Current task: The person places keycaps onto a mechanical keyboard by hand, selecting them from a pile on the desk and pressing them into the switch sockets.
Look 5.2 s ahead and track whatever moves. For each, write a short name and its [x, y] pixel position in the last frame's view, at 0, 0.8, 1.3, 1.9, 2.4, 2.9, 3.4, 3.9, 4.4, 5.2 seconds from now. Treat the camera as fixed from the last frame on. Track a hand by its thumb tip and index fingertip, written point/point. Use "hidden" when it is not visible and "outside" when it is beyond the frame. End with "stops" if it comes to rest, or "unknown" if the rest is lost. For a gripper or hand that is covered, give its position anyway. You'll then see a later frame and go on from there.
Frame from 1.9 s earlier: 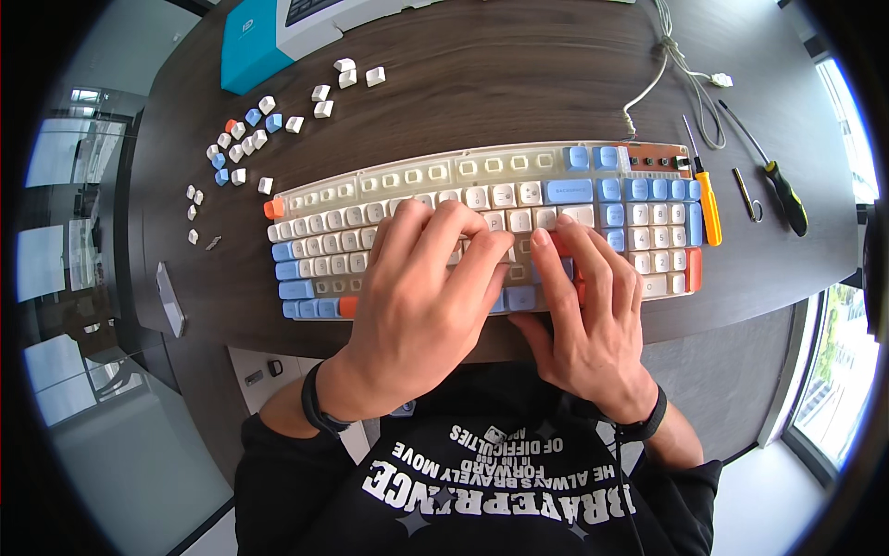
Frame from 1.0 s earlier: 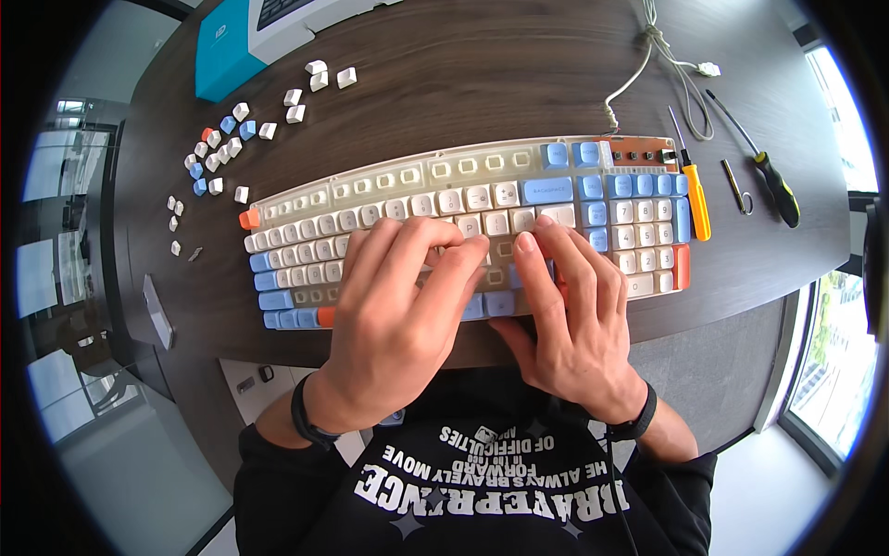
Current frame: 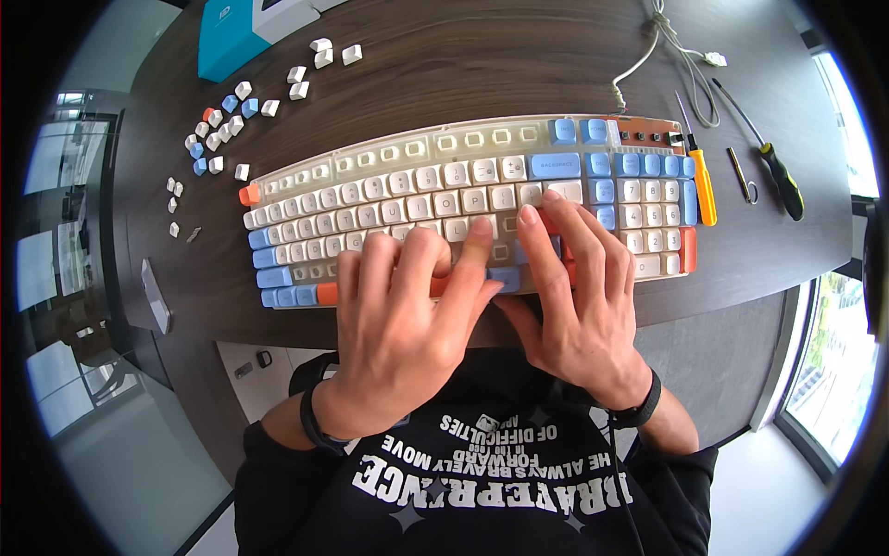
white keycap: [351, 54] [351, 54] [368, 69] [472, 248] [483, 231] [510, 233] [512, 234] [512, 240] [501, 229] [510, 227]
left hand: [463, 286]/[486, 223] [331, 68]/[336, 38] [368, 79]/[364, 64] [470, 262]/[471, 229] [476, 247]/[480, 219] [501, 246]/[504, 221] [507, 243]/[510, 217] [503, 251]/[507, 223] [483, 244]/[488, 216] [495, 237]/[504, 212]

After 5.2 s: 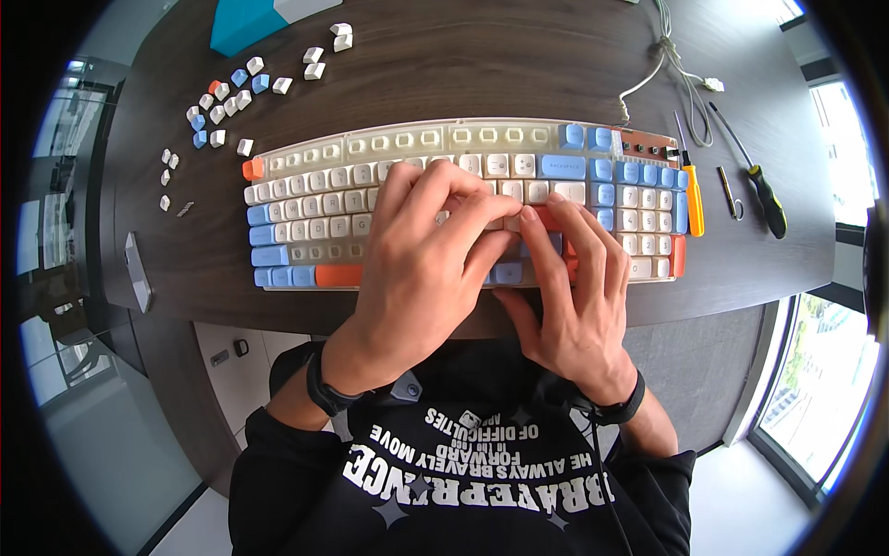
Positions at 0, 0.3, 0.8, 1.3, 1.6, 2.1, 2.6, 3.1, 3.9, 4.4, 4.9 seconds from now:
left hand: [497, 232]/[509, 207] [495, 232]/[511, 206] [497, 230]/[515, 205] [493, 276]/[512, 222] [494, 264]/[510, 216] [499, 274]/[512, 215] [498, 272]/[508, 212] [508, 267]/[516, 206] [306, 169]/[290, 174] [237, 175]/[227, 140] [252, 175]/[252, 139]
right hand: [506, 286]/[527, 209] [510, 289]/[518, 221] [511, 285]/[521, 216] [515, 290]/[520, 235] [518, 285]/[524, 231] [522, 284]/[526, 229] [526, 283]/[524, 228] [535, 278]/[539, 221] [525, 277]/[538, 219] unknown

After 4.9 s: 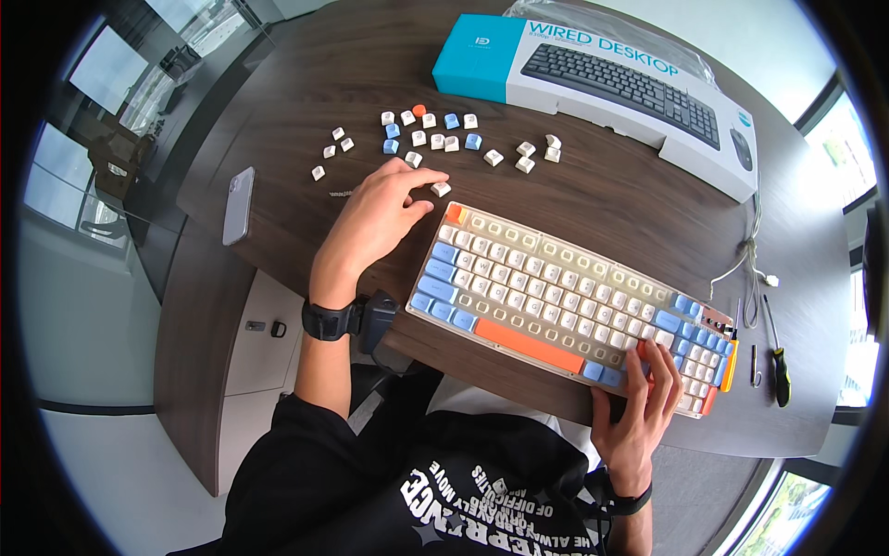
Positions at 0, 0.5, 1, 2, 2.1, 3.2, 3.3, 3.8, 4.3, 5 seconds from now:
white keycap: [440, 188] [438, 204] [435, 205] [454, 222] [453, 224] [479, 273] [476, 273] [472, 278] [412, 212] [412, 213]
left hand: [423, 207]/[437, 177] [428, 209]/[433, 192] [434, 209]/[435, 196] [448, 239]/[462, 208] [449, 241]/[462, 211] [464, 282]/[469, 255] [455, 284]/[466, 255] [459, 284]/[463, 259] [409, 215]/[402, 202] [342, 144]/[346, 126]

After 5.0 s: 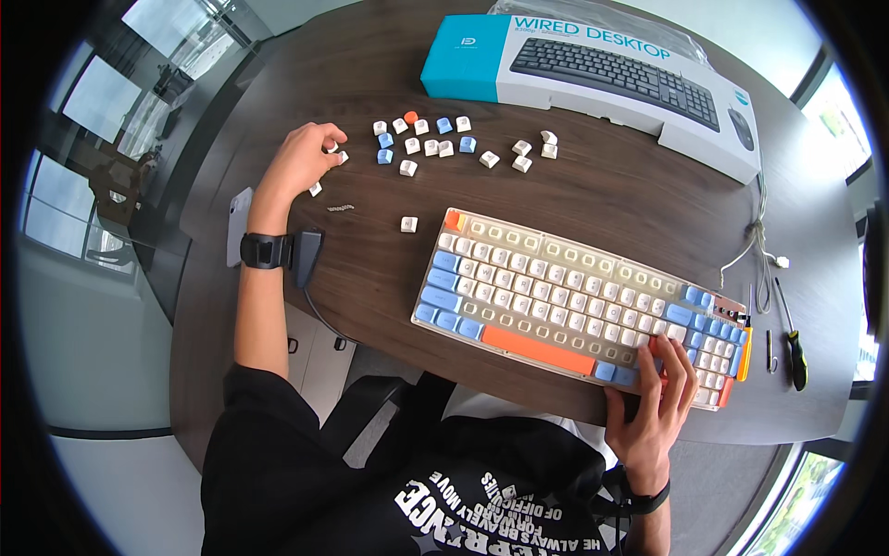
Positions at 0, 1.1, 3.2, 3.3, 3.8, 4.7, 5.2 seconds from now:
white keycap: [342, 157] [448, 239] [471, 307] stops
left hand: [336, 157]/[339, 139] [441, 246]/[462, 213] [453, 314]/[468, 302] [457, 307]/[468, 301] [451, 307]/[458, 301] [453, 322]/[466, 313] [447, 335]/[470, 319]

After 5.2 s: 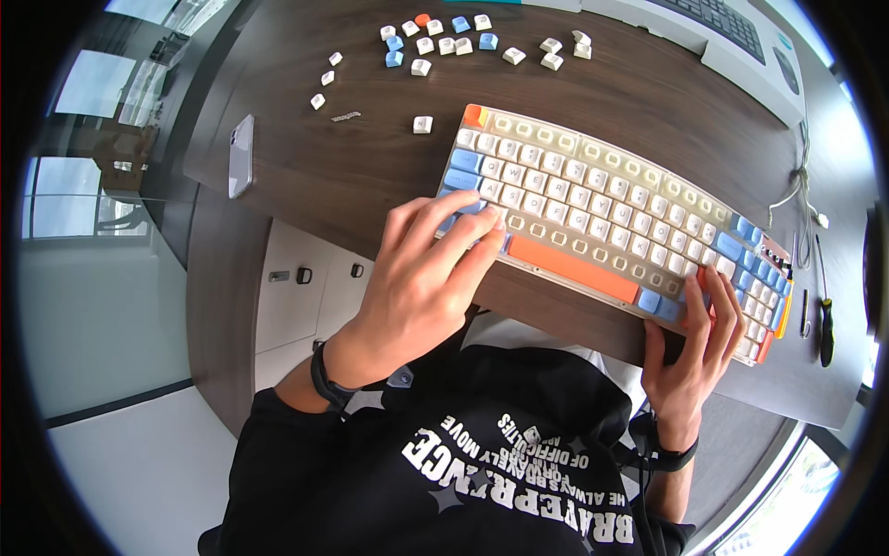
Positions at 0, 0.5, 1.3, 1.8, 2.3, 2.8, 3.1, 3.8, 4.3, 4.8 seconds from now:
white keycap: [328, 78] [328, 78] [328, 78] [325, 79] [330, 70] [486, 194] [495, 222] [494, 230] [498, 227] [504, 224]
left hand: [466, 252]/[492, 232] [316, 89]/[327, 64] [442, 228]/[469, 201] [322, 85]/[322, 70] [328, 75]/[331, 64] [476, 204]/[499, 181] [490, 232]/[515, 212] [489, 235]/[490, 231] [488, 235]/[495, 232] [483, 239]/[504, 235]
right hand: [657, 318]/[691, 275] [654, 319]/[690, 276] [655, 320]/[690, 277] [653, 322]/[689, 279] [652, 323]/[687, 279] [651, 317]/[685, 273] [650, 318]/[684, 274] [639, 323]/[673, 282] [638, 324]/[675, 281] [645, 319]/[682, 275]

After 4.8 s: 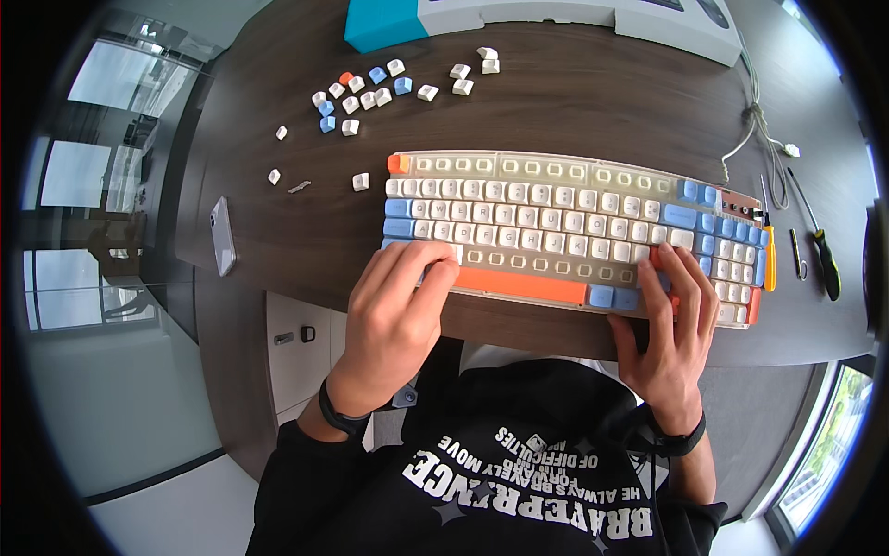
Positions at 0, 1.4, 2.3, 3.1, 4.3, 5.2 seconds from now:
white keycap: [281, 132] [279, 131] [473, 257] stops
left hand: [433, 275]/[448, 267] [281, 132]/[279, 126] [460, 266]/[470, 246] [452, 276]/[469, 263] [380, 185]/[392, 170] [416, 106]/[423, 81]

